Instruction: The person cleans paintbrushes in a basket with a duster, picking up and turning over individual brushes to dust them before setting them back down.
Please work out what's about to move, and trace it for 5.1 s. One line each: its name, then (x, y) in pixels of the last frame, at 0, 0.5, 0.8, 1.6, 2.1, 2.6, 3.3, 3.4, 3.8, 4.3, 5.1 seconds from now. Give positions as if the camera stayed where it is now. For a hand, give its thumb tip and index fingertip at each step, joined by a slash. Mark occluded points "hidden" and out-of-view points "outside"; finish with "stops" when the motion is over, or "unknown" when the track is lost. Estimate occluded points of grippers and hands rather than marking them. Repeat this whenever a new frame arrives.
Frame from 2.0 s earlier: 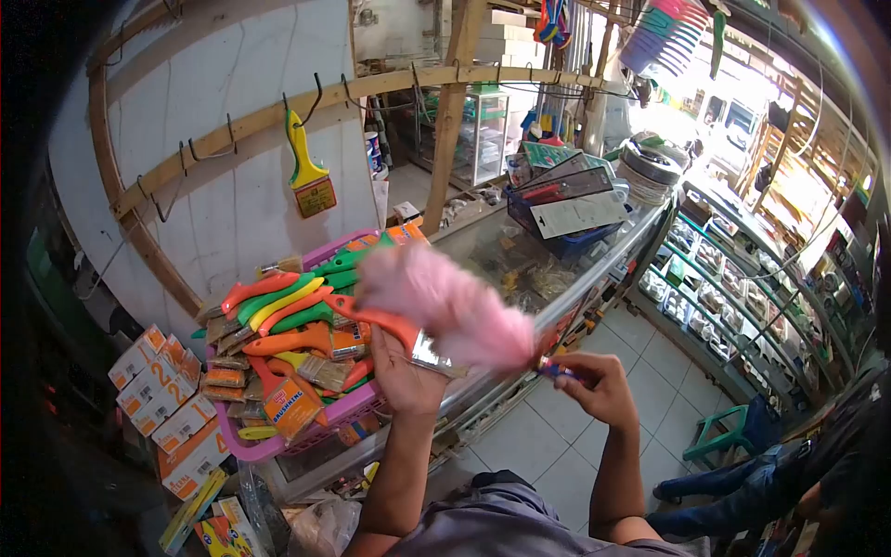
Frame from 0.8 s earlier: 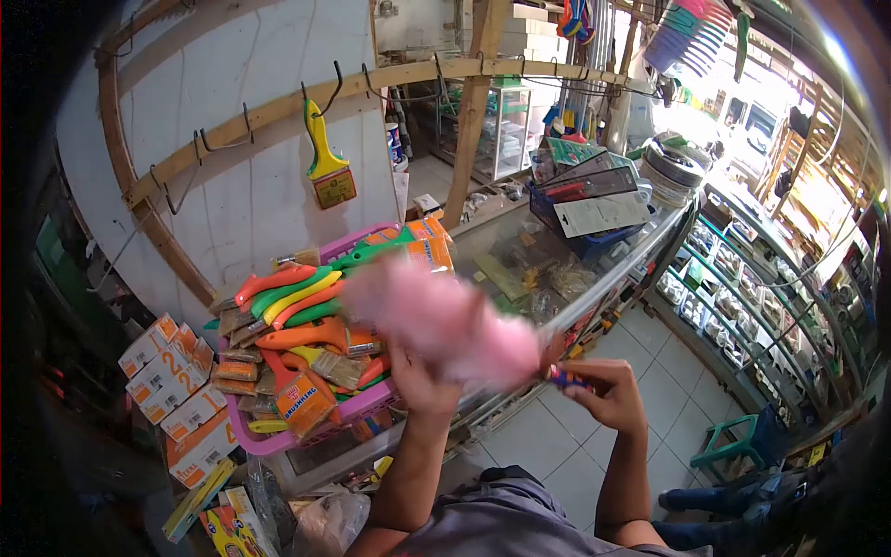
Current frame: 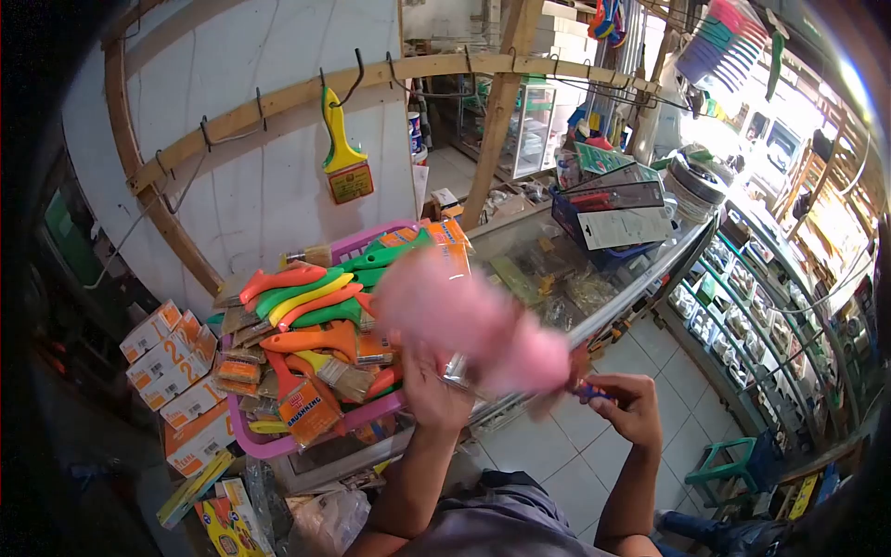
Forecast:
pink feather duster: (476, 323) (474, 471) (496, 422) (516, 313) (494, 384) (519, 499) (486, 337) (458, 335) (509, 255) (502, 277) (499, 282)
orange paintbrush with yellow label: (448, 365) (451, 340) (455, 341) (470, 346) (462, 290) (469, 342) (460, 377) (455, 371) (431, 334) (422, 269) (396, 144)
left hand: (399, 333)/(409, 288) (400, 322)/(426, 287) (416, 320)/(451, 288) (421, 331)/(438, 290) (423, 320)/(463, 285) (416, 319)/(460, 287) (407, 331)/(427, 305) (428, 339)/(432, 289) (385, 317)/(380, 283) (422, 240)/(408, 226) (377, 78)/(395, 108)
right hand: (585, 412)/(583, 394) (600, 413)/(584, 397) (611, 396)/(598, 386) (615, 392)/(603, 389) (618, 403)/(602, 392) (626, 425)/(608, 416) (600, 383)/(588, 371) (586, 384)/(574, 367) (582, 331)/(576, 321) (548, 325)/(552, 309) (435, 155)/(417, 166)

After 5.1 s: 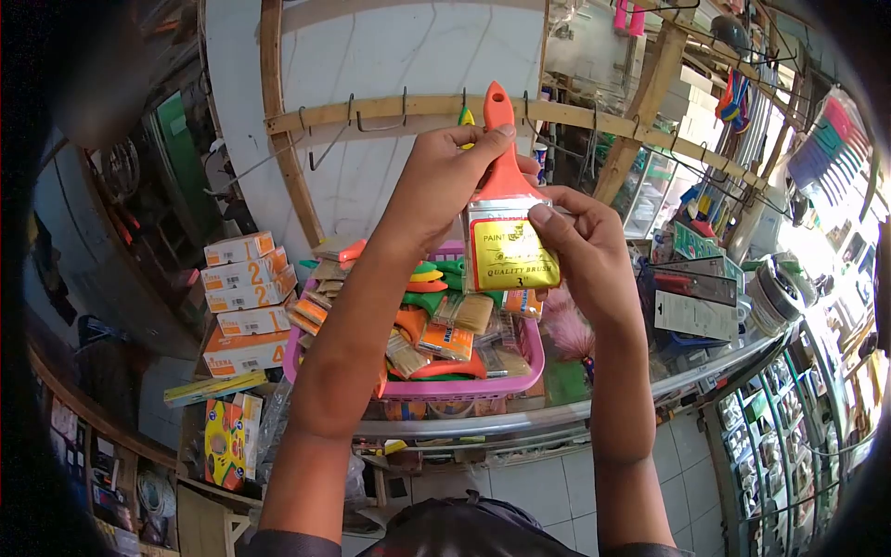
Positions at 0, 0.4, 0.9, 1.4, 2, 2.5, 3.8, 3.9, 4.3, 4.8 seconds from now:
pink feather duster: (565, 323) (565, 323) (565, 323) (565, 323) (596, 317) (605, 315) (553, 308) (485, 333) (553, 310) (474, 355)
orange paintbrush with yellow label: (507, 192) (489, 202) (464, 172) stops
red paintbrush with orange Brushking label: (381, 373) (381, 373) (381, 373) (381, 373) (351, 339) (337, 355) (497, 305) (478, 237) (496, 310) (500, 304)
left hand: (507, 129)/(517, 154) (496, 164)/(492, 178) (361, 251)/(379, 248) (309, 338)/(321, 332) (351, 350)/(327, 338) (321, 367)/(303, 340) (449, 305)/(491, 284) (448, 308)/(492, 291) (445, 309)/(494, 290) (467, 331)/(496, 310)
right hand: (536, 205)/(522, 207) (509, 218)/(503, 220) (473, 187)/(474, 193) (563, 270)/(572, 264) (600, 369)/(604, 368) (606, 379)/(607, 387) (547, 421)/(563, 397) (539, 427)/(553, 404) (554, 422)/(568, 405) (543, 426)/(550, 414)

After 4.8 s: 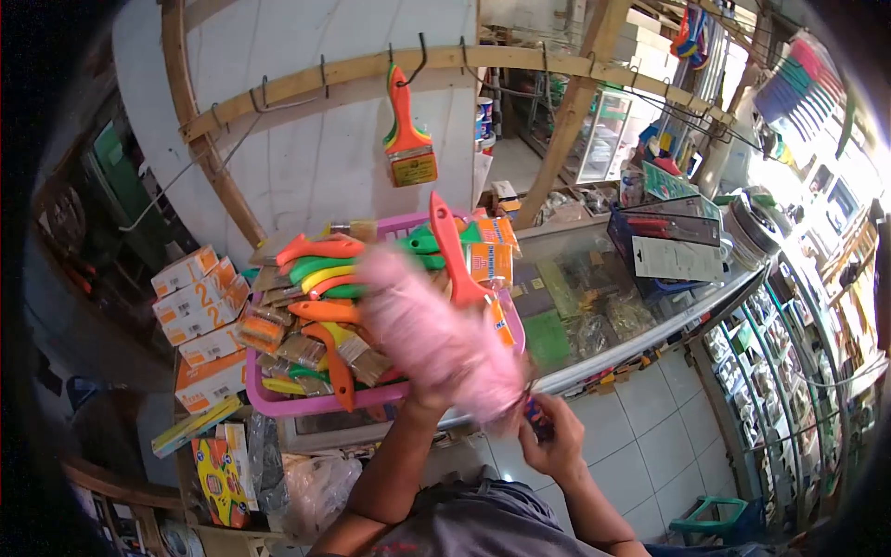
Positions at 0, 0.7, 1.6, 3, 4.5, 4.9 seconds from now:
pink feather duster: (445, 341) (551, 271) (523, 273) (433, 347) (443, 324) (525, 277)
red paintbrush with orange Brushking label: (464, 285) (467, 292) (463, 292) (465, 286) (438, 233) (458, 290)
left hand: (431, 322)/(461, 288) (412, 304)/(447, 270) (394, 306)/(443, 270) (408, 312)/(444, 270) (419, 329)/(445, 281) (408, 304)/(452, 270)
right hand: (535, 409)/(541, 395) (540, 402)/(556, 380) (531, 407)/(538, 390) (535, 413)/(541, 395) (533, 415)/(545, 393) (535, 409)/(549, 389)

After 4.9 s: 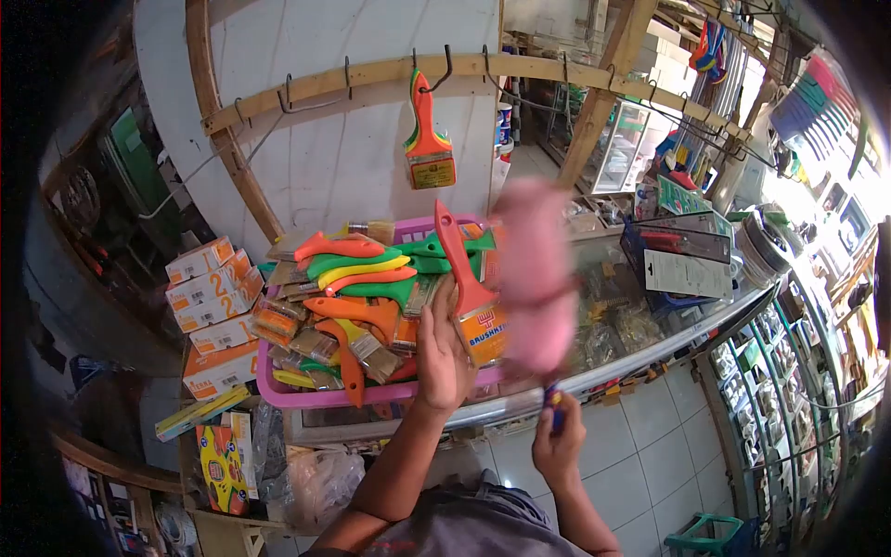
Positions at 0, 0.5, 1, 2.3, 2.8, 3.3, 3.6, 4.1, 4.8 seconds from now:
pink feather duster: (537, 285) (446, 343) (569, 287) (457, 338) (412, 367) (545, 296) (529, 301) (524, 293) (453, 339)
red paintbrush with orange Brushking label: (472, 295) (478, 291) (480, 300) (456, 261) (451, 323) (458, 329) (460, 325) (460, 329) hidden
left hand: (423, 306)/(467, 275) (421, 308)/(468, 279) (468, 319)/(480, 280) (419, 319)/(480, 291) (419, 320)/(461, 273) (422, 307)/(467, 280) (427, 309)/(446, 288) (420, 306)/(467, 281) (419, 304)/(471, 278)
right hand: (540, 415)/(554, 396) (540, 423)/(548, 405) (542, 422)/(560, 403) (534, 429)/(540, 413) (522, 442)/(526, 428) (549, 420)/(561, 401) (541, 424)/(553, 408) (555, 415)/(566, 398) (550, 428)/(554, 411)

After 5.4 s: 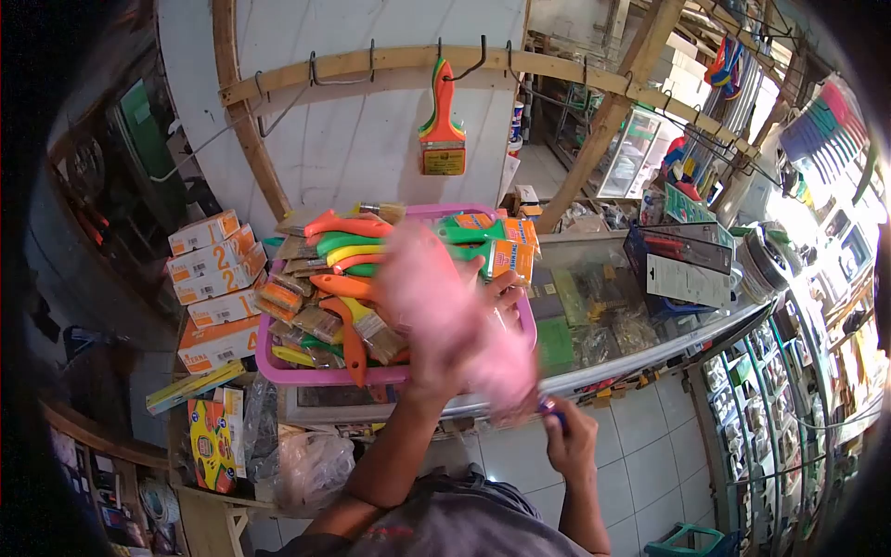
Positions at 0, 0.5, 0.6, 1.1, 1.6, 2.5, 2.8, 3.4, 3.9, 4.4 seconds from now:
pink feather duster: (457, 320) (433, 362) (517, 295) (463, 322) (442, 351) (461, 367) (526, 345) (510, 393) (504, 374) (470, 424)
red paintbrush with orange Brushking label: hidden (469, 309) (468, 313) (465, 307) (462, 301) (466, 306) (449, 268) (470, 310) (463, 288) (469, 314)
left hand: (427, 286)/(476, 261) (436, 282)/(484, 260) (445, 297)/(462, 271) (436, 289)/(479, 260) (440, 291)/(482, 262) (432, 284)/(479, 261) (438, 289)/(479, 267) (441, 285)/(491, 267) (451, 287)/(495, 265) (433, 284)/(492, 268)
right hand: (544, 414)/(550, 397) (544, 419)/(548, 404) (553, 411)/(559, 397) (548, 417)/(555, 401) (547, 420)/(548, 408) (579, 418)/(582, 405) (606, 425)/(597, 417) (611, 440)/(603, 433) (603, 430)/(590, 427) (602, 424)/(586, 418)

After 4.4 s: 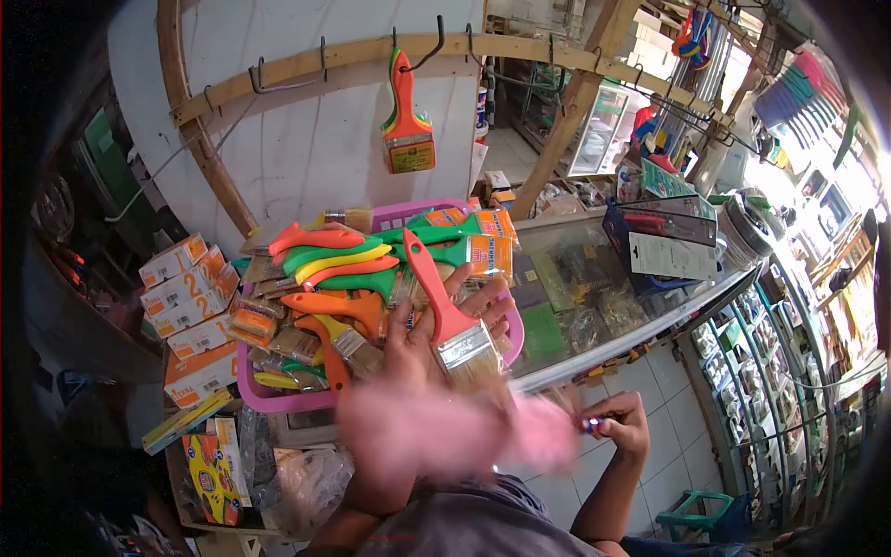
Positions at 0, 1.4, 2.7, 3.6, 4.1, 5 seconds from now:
pink feather duster: (466, 432) (510, 305) (458, 453) (465, 311) (461, 304) (543, 288)
red paintbrush with orange Brushking label: (451, 322) (449, 333) (398, 317) (376, 325) (373, 322) (439, 269)
left hand: (408, 294)/(470, 269) (411, 292)/(470, 271) (383, 315)/(379, 287) (330, 345)/(369, 290) (337, 338)/(373, 286) (437, 242)/(449, 211)
right hand: (602, 418)/(585, 411) (614, 391)/(596, 390) (588, 397)/(576, 385) (594, 375)/(579, 377) (581, 392)/(571, 382) (577, 328)/(592, 312)

